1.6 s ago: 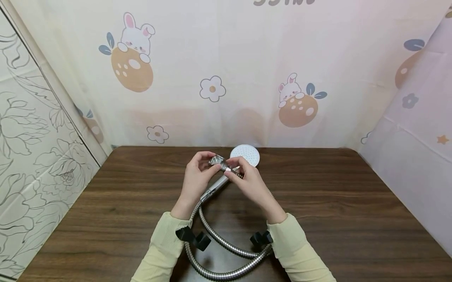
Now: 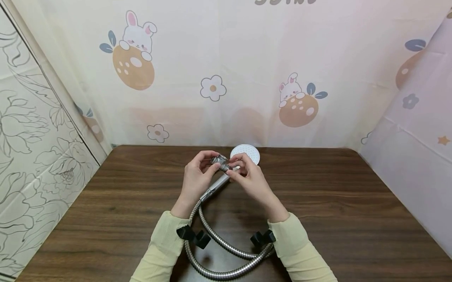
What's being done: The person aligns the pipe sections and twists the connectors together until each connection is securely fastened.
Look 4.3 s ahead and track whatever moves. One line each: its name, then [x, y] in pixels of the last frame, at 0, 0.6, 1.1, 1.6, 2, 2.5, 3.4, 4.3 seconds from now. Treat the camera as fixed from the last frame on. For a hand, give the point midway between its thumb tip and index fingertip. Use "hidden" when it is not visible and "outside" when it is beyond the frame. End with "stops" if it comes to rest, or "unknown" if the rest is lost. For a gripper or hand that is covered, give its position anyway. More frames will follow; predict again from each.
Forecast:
chrome angle valve: [220, 161] [220, 161] [221, 162] [222, 166] [221, 169] [220, 172] [222, 183] [224, 187]
left hand: [226, 159] [226, 158] [227, 160] [227, 164] [225, 166] [225, 170] [227, 181] [229, 187]
right hand: [235, 167] [233, 169] [236, 171] [240, 177] [246, 182] [248, 184] [252, 191] [255, 194]

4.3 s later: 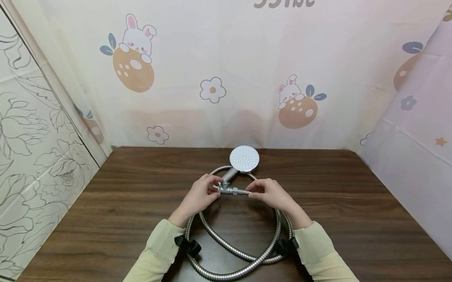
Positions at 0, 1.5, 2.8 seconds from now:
chrome angle valve: [224, 189] [226, 199] [228, 200]
left hand: [229, 189] [231, 196] [234, 198]

